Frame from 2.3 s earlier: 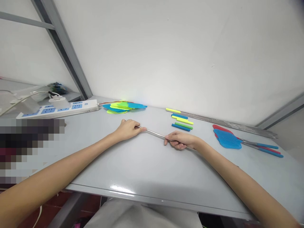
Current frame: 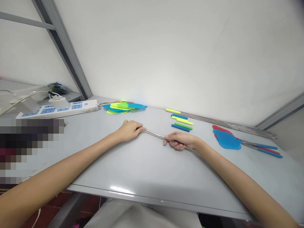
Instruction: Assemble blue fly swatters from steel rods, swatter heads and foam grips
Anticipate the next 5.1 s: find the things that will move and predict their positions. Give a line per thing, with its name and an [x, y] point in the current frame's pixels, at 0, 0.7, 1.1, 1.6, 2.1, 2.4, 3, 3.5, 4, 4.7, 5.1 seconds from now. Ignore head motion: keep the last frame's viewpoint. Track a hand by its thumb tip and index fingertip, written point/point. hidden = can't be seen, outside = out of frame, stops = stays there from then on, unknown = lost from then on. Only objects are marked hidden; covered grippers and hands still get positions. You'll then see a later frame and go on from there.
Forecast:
telescopic steel rod: [179, 144] [179, 143] [180, 144] [182, 145] [183, 146] [183, 146] [179, 145] [172, 141] [172, 142] [174, 142] [177, 144]
left hand: [146, 128]/[139, 134] [145, 128]/[141, 134] [144, 130]/[141, 136] [146, 131]/[141, 136] [148, 133]/[142, 139] [149, 134]/[142, 140] [149, 130]/[141, 136] [135, 120]/[129, 127] [136, 121]/[127, 125] [139, 124]/[128, 129] [142, 128]/[132, 131]

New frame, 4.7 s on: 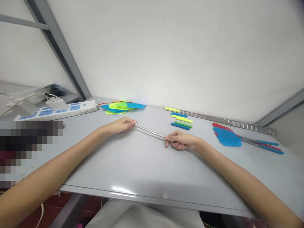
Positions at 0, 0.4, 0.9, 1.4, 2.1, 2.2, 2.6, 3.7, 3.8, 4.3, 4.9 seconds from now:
telescopic steel rod: [174, 141] [177, 143] [177, 142] [176, 142] [175, 142] [175, 142] [170, 140] [162, 150] [165, 151] [165, 155] [165, 155]
left hand: [138, 123]/[127, 129] [141, 127]/[131, 131] [142, 128]/[133, 131] [142, 124]/[134, 131] [142, 124]/[138, 129] [141, 124]/[139, 128] [135, 118]/[134, 119] unknown
right hand: [167, 137]/[168, 146] [167, 139]/[168, 148] [167, 139]/[169, 148] [165, 136]/[166, 146] [165, 135]/[163, 144] [166, 135]/[163, 144] [166, 136]/[163, 144] [157, 141]/[162, 149] [160, 139]/[164, 149] [159, 141]/[164, 151] [159, 143]/[165, 153]

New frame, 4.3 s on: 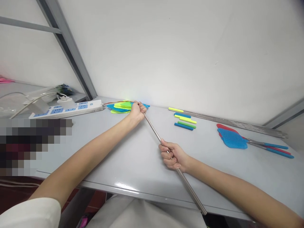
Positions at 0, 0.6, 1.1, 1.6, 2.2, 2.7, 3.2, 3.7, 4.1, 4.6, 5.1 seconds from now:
telescopic steel rod: [168, 154] [168, 154] [171, 158] [173, 160] [170, 157] [169, 158] [170, 160] [171, 161] [172, 161] stops
left hand: [138, 101]/[138, 104] [132, 101]/[137, 105] [136, 109]/[140, 112] [138, 113]/[139, 114] [135, 113]/[134, 115] [132, 113]/[132, 115] [132, 114]/[134, 116] [132, 115]/[135, 117] [132, 116]/[136, 119] [132, 115]/[136, 119] [132, 118]/[138, 121]
right hand: [162, 140]/[167, 150] [162, 142]/[168, 152] [161, 142]/[167, 152] [160, 143]/[167, 151] [159, 144]/[167, 152] [159, 145]/[166, 154] [158, 146]/[165, 156] stops

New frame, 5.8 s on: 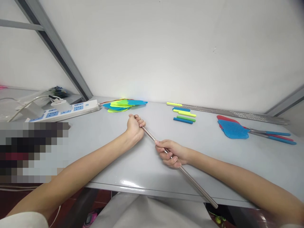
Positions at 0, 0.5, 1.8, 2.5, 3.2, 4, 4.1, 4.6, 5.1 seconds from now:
telescopic steel rod: [171, 156] [168, 154] [144, 130] [152, 137] [167, 151] [171, 153] [172, 153] [175, 156] [170, 151]
left hand: [133, 114]/[136, 117] [135, 110]/[137, 111] [114, 99]/[114, 99] [122, 105]/[119, 106] [139, 115]/[138, 116] [138, 117]/[143, 119] [139, 118]/[144, 120] [144, 122]/[148, 125] [145, 119]/[147, 119]
right hand: [157, 142]/[164, 151] [157, 139]/[162, 150] [156, 138]/[158, 147] [158, 141]/[163, 151] [157, 140]/[159, 149] [159, 139]/[164, 150] [159, 139]/[164, 149] [159, 138]/[164, 148] [158, 135]/[163, 144]

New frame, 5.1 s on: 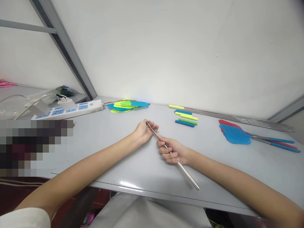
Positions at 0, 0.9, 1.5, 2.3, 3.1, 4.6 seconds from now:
left hand: [147, 120]/[149, 120] [143, 112]/[141, 113] [143, 117]/[141, 119] [147, 122]/[145, 123] [148, 117]/[148, 118] [154, 123]/[155, 126]

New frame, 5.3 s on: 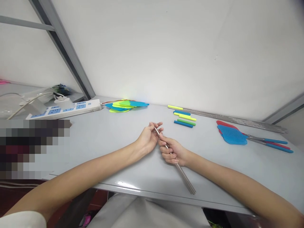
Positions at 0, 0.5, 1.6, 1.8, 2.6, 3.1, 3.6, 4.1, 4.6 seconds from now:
telescopic steel rod: [173, 158] [169, 154] [149, 132] [150, 134] [152, 137] [154, 135] [148, 132] [148, 134] [149, 136]
left hand: [154, 122]/[155, 126] [157, 119]/[161, 124] [131, 108]/[132, 115] [132, 111]/[133, 118] [137, 116]/[138, 123] [138, 114]/[138, 116] [129, 106]/[128, 108] [131, 106]/[128, 108] [128, 106]/[128, 109]
right hand: [161, 135]/[164, 145] [162, 132]/[160, 142] [158, 140]/[160, 151] [159, 142]/[161, 153] [159, 141]/[161, 152] [158, 138]/[162, 148] [157, 140]/[161, 151] [156, 142]/[160, 153] [156, 143]/[161, 154]

